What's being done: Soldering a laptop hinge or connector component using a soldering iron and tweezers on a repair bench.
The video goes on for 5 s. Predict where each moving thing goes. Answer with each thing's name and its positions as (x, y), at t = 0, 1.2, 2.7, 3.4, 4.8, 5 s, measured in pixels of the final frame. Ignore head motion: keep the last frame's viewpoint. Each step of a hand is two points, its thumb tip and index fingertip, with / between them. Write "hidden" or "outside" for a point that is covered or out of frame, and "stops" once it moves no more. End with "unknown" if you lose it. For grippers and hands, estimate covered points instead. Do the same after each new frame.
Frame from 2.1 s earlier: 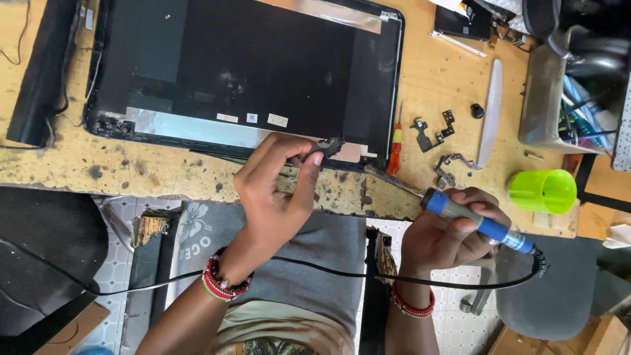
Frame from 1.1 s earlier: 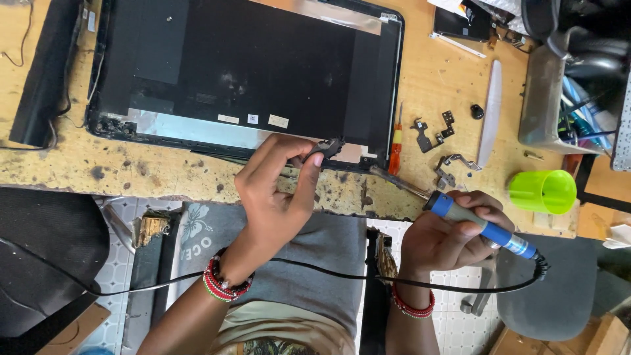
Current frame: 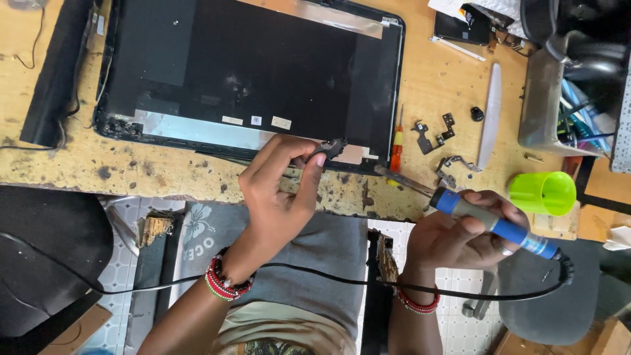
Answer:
right hand: (477, 225)/(505, 211) (466, 214)/(498, 197) (472, 216)/(500, 200) stops

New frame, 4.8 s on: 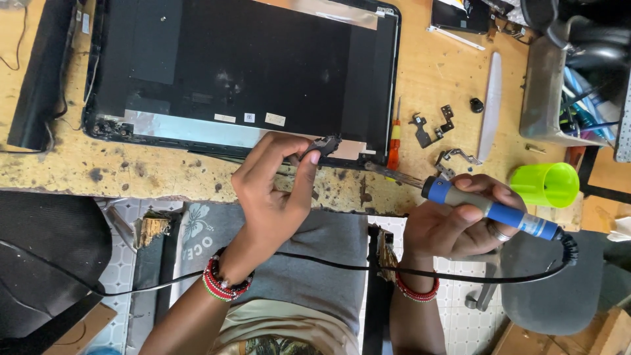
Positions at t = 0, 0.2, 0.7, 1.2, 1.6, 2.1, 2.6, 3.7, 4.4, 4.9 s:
blue and grey soldering iron: (460, 198) (460, 199) (461, 198) (465, 194) (452, 210) (453, 210) (440, 219) (434, 216) stops
right hand: (473, 213)/(501, 196) (474, 213)/(499, 197) (476, 214)/(502, 198) (474, 234)/(502, 232) (476, 246)/(489, 224) (476, 243)/(490, 227) (461, 249)/(477, 236) (457, 248)/(472, 233) (455, 250)/(466, 235) (456, 250)/(466, 235)

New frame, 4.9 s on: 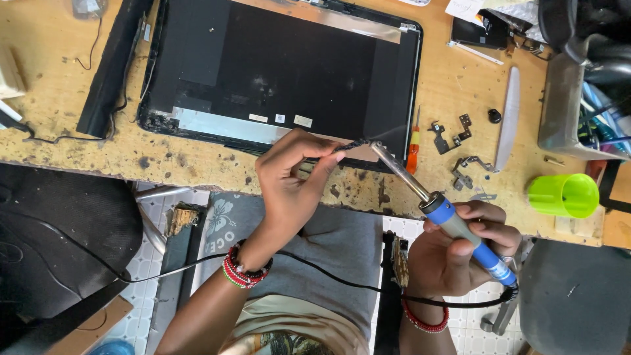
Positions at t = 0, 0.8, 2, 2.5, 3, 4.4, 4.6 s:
right hand: (467, 246)/(478, 233) (468, 246)/(478, 233) (469, 248)/(478, 234) (470, 247)/(478, 234) (474, 245)/(480, 232) (480, 239)/(483, 226) (482, 239)/(483, 225)

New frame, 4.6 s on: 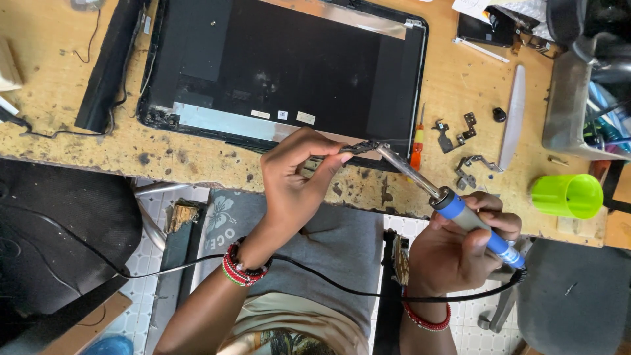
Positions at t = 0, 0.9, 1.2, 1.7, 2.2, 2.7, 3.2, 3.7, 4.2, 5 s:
blue and grey soldering iron: (451, 206) (451, 201) (452, 200) (455, 199) (488, 194) (480, 193) (476, 191) (474, 191) (473, 187) (467, 183)
black plastic scrap: (359, 148) (359, 153) (359, 153) (359, 152) (367, 145) (385, 153) (389, 155) (385, 154) (367, 139) (353, 128)
left hand: (349, 153)/(343, 153) (347, 155)/(346, 141) (346, 155)/(346, 141) (349, 155)/(348, 143) (358, 147)/(365, 137) (378, 151)/(388, 140) (382, 156)/(393, 145) (378, 152)/(390, 141) (359, 138)/(367, 127) (342, 126)/(349, 116)
right hand: (484, 237)/(484, 223) (492, 228)/(487, 215) (493, 227)/(488, 214) (495, 222)/(490, 211) (522, 220)/(520, 211) (507, 210)/(529, 201) (503, 203)/(509, 195) (503, 201)/(509, 194) (501, 199)/(507, 191) (493, 195)/(501, 188)

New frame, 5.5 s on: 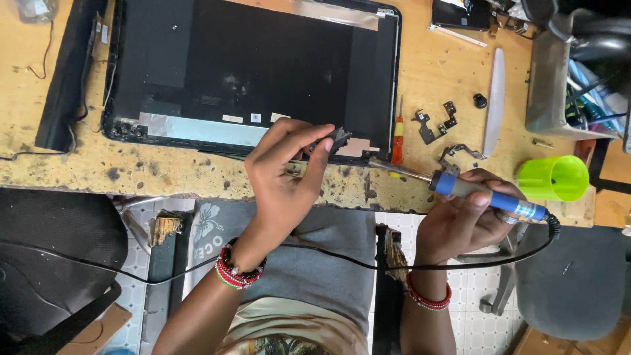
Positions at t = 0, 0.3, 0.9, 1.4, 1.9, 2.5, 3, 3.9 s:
blue and grey soldering iron: (456, 186) (458, 188) (453, 190) (454, 193) (478, 188) (486, 185) (484, 191) (476, 193)
black plastic scrap: (336, 139) (336, 140) (336, 140) (335, 140) (335, 139) (312, 119) stops
black tweezers: (238, 158) (238, 158) (238, 158) (238, 158) (238, 158) (238, 158) (300, 175) (324, 176)
left hand: (326, 139)/(332, 128) (326, 139)/(333, 128) (326, 140)/(332, 129) (327, 140)/(333, 130) (327, 141)/(334, 127) (278, 160)/(282, 143) (289, 184)/(305, 176) (310, 188)/(327, 177)
right hand: (482, 198)/(492, 188) (485, 198)/(493, 190) (478, 204)/(491, 196) (478, 204)/(490, 197) (512, 209)/(519, 199) (512, 213)/(520, 201) (510, 217)/(518, 208) (505, 216)/(513, 209)

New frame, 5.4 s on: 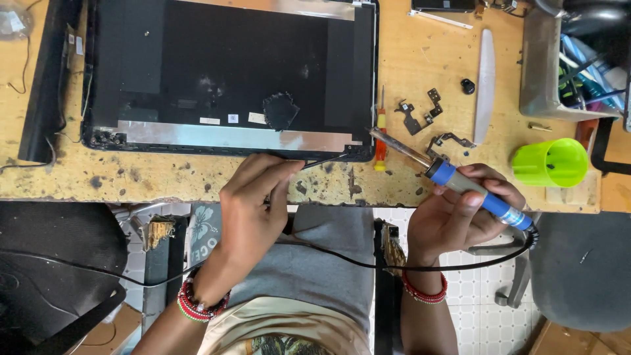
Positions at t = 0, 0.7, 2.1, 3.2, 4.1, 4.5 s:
black tweezers: (310, 165) (329, 153) (329, 155) (310, 140) (303, 128) (312, 131)
left hand: (285, 175)/(300, 163) (301, 164)/(322, 155) (304, 167)/(324, 160) (283, 155)/(297, 140) (275, 152)/(287, 127) (283, 154)/(297, 131)
right hand: (477, 198)/(491, 191) (482, 195)/(508, 183) (483, 201)/(506, 179) (480, 202)/(503, 181) (472, 205)/(490, 186) (469, 202)/(488, 181)

